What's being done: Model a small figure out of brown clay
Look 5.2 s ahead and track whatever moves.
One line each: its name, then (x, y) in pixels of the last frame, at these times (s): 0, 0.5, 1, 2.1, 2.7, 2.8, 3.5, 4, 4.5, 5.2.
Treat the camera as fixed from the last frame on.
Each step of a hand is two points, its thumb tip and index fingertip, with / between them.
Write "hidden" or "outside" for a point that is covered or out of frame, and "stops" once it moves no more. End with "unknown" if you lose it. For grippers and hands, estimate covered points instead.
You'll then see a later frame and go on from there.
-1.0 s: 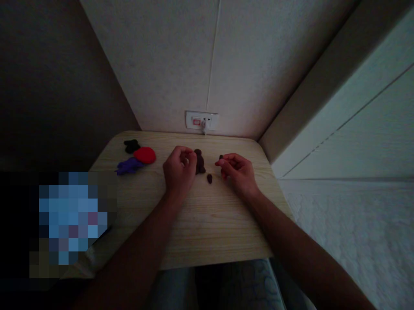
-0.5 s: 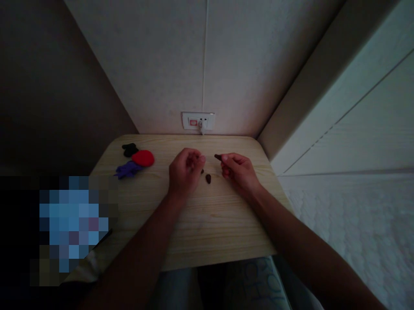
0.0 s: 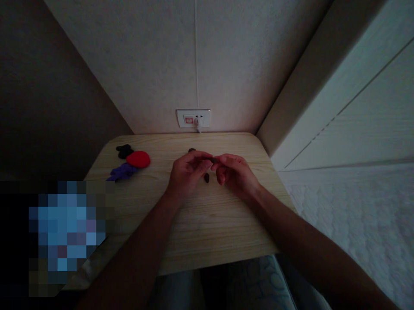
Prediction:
left hand: (213, 161)/(211, 157) (215, 166)/(212, 161) (222, 171)/(213, 166) (215, 161)/(211, 161) (211, 159)/(206, 159) (212, 160)/(207, 158) (213, 161)/(209, 159) (214, 160)/(211, 159) stops
right hand: (220, 155)/(215, 164) (217, 163)/(217, 162) (217, 164)/(219, 166) (213, 162)/(210, 161) (210, 168)/(203, 156) (211, 166)/(204, 154) (212, 165)/(208, 158) (212, 162)/(210, 156) (214, 163)/(208, 157) (213, 161)/(213, 156)

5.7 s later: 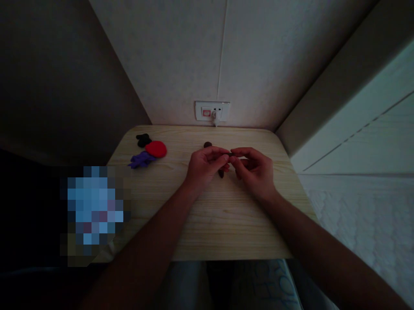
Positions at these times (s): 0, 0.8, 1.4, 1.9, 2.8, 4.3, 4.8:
brown clay figure: (208, 145) (208, 145) (210, 155) (212, 148) (221, 151) (224, 153) (224, 154)
left hand: (233, 156)/(229, 154) (232, 157)/(229, 152) (207, 151)/(202, 150) (218, 150)/(209, 146) (230, 156)/(225, 151) (231, 159)/(226, 154) (230, 160)/(226, 154)

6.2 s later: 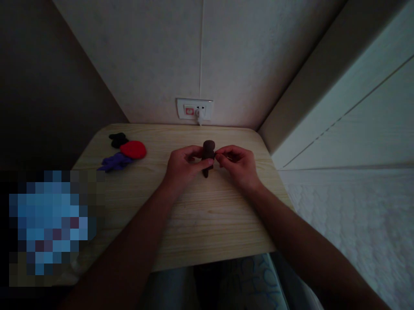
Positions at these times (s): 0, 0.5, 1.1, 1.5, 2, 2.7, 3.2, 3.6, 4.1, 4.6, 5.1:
brown clay figure: (208, 154) (209, 156) (207, 152) (200, 151) (200, 151) (197, 151) (197, 152) (203, 155) (206, 153) stops
left hand: (214, 160)/(210, 153) (214, 162)/(210, 154) (216, 156)/(210, 152) (209, 155)/(205, 151) (213, 156)/(207, 151) (212, 156)/(205, 153) (213, 155)/(203, 152) (223, 163)/(207, 153) (217, 156)/(213, 154) (217, 158)/(214, 153) (215, 154)/(212, 150)

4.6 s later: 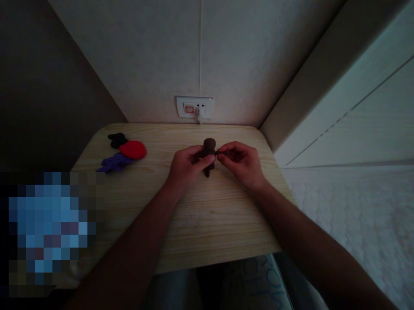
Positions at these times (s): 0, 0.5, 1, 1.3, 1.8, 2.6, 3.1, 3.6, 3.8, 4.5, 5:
brown clay figure: (209, 152) (207, 151) (206, 150) (207, 151) (207, 151) (207, 151) (197, 153) stops
left hand: (219, 157)/(215, 152) (216, 152)/(213, 148) (215, 152)/(214, 148) (216, 153)/(214, 148) (216, 154)/(214, 149) (218, 155)/(215, 152) (201, 151)/(205, 152) (218, 157)/(206, 153) (217, 157)/(208, 154) (217, 155)/(206, 154) (216, 153)/(203, 152)
right hand: (216, 158)/(219, 152) (218, 154)/(217, 151) (217, 153)/(216, 148) (216, 155)/(215, 149) (216, 156)/(213, 150) (217, 159)/(212, 152) (218, 151)/(215, 147) (217, 153)/(215, 148) (217, 151)/(216, 148) (219, 149)/(217, 152) (220, 150)/(217, 145)

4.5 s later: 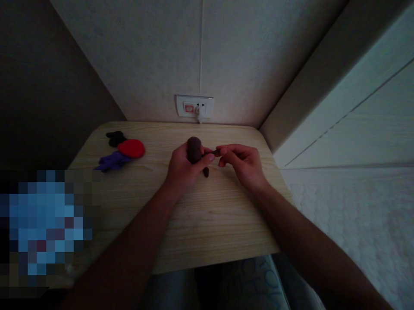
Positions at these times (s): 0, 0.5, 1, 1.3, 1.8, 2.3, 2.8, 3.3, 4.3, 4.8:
right hand: (219, 149)/(216, 151) (220, 150)/(217, 144) (213, 156)/(218, 154) (212, 156)/(217, 156) (214, 155)/(218, 154) (213, 157)/(218, 156) (214, 155)/(219, 156) stops

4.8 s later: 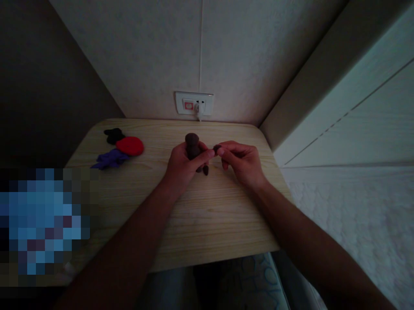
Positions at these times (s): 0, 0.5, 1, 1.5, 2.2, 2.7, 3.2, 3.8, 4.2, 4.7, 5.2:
brown clay figure: (193, 149) (193, 149) (194, 151) (194, 151) (192, 149) (194, 150) (193, 149) (205, 149) (206, 149) stops
left hand: (218, 152)/(207, 151) (218, 152)/(207, 152) (219, 156)/(206, 155) (219, 157)/(206, 155) (218, 154)/(205, 153) (219, 154)/(206, 153) (207, 146)/(204, 150) (216, 151)/(215, 144) (216, 153)/(217, 144) (220, 153)/(218, 147) (220, 154)/(219, 148)
right hand: (216, 150)/(216, 150) (218, 146)/(217, 148) (216, 152)/(217, 153) (215, 153)/(218, 153) (223, 146)/(219, 148) (218, 149)/(216, 151) (217, 148)/(218, 149) (216, 151)/(217, 150) stops

